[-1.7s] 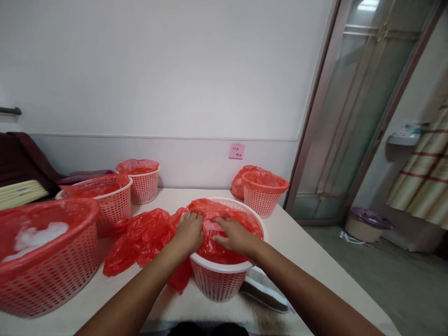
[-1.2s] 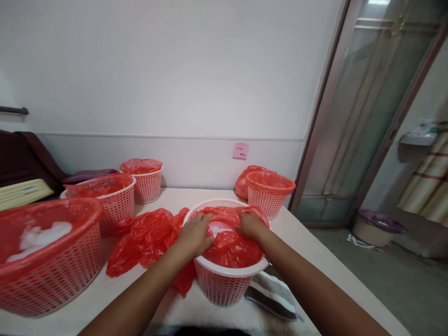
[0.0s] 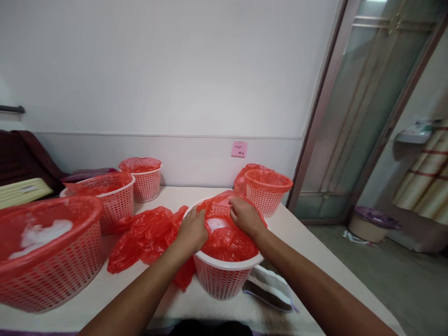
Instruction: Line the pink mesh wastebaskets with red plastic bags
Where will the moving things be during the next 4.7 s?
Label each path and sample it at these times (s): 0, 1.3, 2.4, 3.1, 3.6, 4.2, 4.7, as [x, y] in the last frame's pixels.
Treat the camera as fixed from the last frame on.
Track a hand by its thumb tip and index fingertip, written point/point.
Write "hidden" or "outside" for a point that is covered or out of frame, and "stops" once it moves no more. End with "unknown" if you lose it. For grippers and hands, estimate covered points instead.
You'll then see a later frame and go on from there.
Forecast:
left hand: [203, 226]/[206, 211] [202, 228]/[212, 219] [204, 233]/[211, 238] [204, 228]/[205, 212] [204, 229]/[206, 217] [206, 225]/[206, 216] [206, 217]/[201, 207]
right hand: [233, 209]/[229, 207] [234, 212]/[236, 218] [237, 211]/[236, 214] [236, 210]/[233, 201] [231, 228]/[232, 222] [227, 218]/[223, 214] [232, 237]/[235, 245]

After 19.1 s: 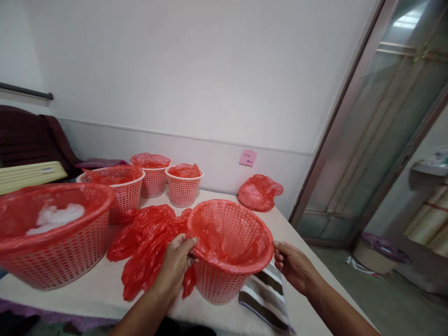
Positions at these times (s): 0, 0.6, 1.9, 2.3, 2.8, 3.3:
left hand: [200, 238]/[194, 243] [209, 230]/[204, 222] [212, 237]/[206, 220] [213, 236]/[212, 234] [213, 239]/[212, 239] [212, 240]/[213, 239]
right hand: [271, 242]/[277, 247] [264, 257]/[266, 255] [262, 250]/[264, 251] [273, 246]/[275, 246] [275, 230]/[278, 231] [271, 236]/[278, 242]

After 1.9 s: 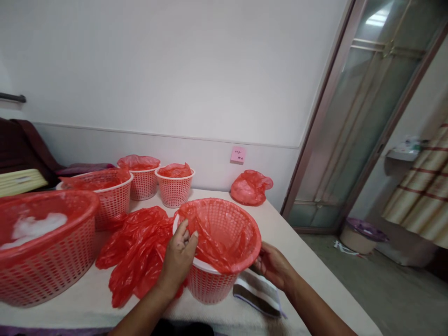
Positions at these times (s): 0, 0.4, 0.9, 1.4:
left hand: [200, 234]/[195, 219] [201, 233]/[200, 231] [201, 237]/[200, 237] [200, 238]/[201, 236]
right hand: [251, 243]/[253, 244] [261, 238]/[263, 237] [262, 222]/[265, 223] [259, 229]/[266, 234]

